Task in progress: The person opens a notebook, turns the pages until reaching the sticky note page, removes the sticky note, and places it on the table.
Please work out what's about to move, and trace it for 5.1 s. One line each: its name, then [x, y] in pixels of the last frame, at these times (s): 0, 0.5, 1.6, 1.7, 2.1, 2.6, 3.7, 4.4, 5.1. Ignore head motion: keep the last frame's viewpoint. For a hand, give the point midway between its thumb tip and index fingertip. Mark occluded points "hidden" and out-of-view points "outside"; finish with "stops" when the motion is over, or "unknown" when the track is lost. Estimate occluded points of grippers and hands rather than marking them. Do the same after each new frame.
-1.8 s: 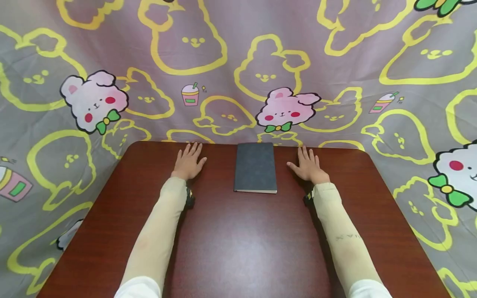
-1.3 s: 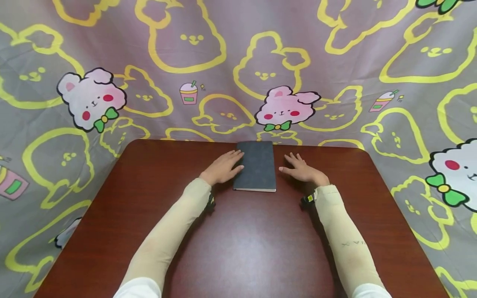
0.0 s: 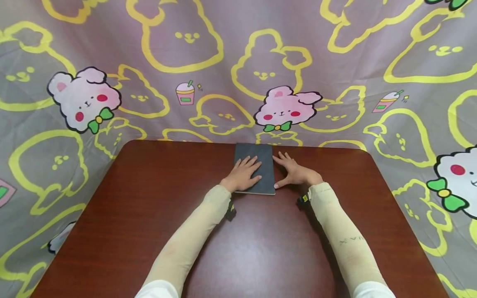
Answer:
dark blue-gray notebook with white pages: [254, 169] [254, 169] [255, 167] [255, 167] [254, 165] [253, 165] [248, 168] [239, 166] [234, 168]
left hand: [262, 170] [261, 171] [262, 168] [264, 168] [267, 163] [266, 152] [239, 144] [209, 149] [201, 165]
right hand: [273, 171] [273, 171] [273, 165] [273, 165] [271, 160] [264, 153] [258, 159] [264, 169] [266, 169]

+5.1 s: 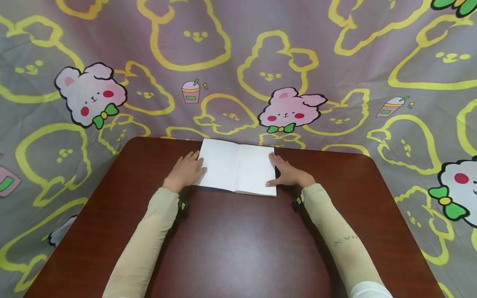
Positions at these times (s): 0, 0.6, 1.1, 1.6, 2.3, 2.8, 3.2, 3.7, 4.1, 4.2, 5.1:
left hand: [204, 164] [224, 166] [229, 166] unknown

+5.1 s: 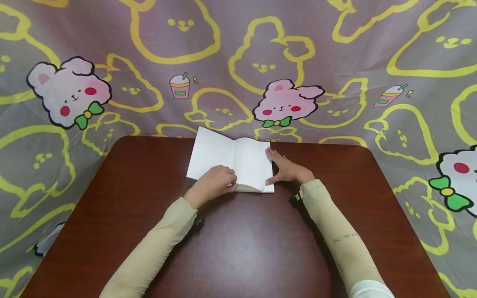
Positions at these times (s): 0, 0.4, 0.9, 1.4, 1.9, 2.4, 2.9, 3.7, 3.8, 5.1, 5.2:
left hand: [232, 185] [228, 185] [225, 181] [213, 171] [199, 174] [192, 182] [192, 187] [191, 187] [193, 181] [229, 164] [229, 164]

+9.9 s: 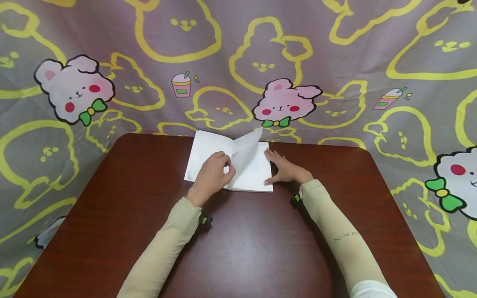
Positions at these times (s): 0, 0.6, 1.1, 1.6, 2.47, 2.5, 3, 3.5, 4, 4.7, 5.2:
left hand: [228, 167] [218, 160] [203, 167] [190, 175] [183, 187] [183, 187] [185, 186] [210, 166] [229, 158] unknown

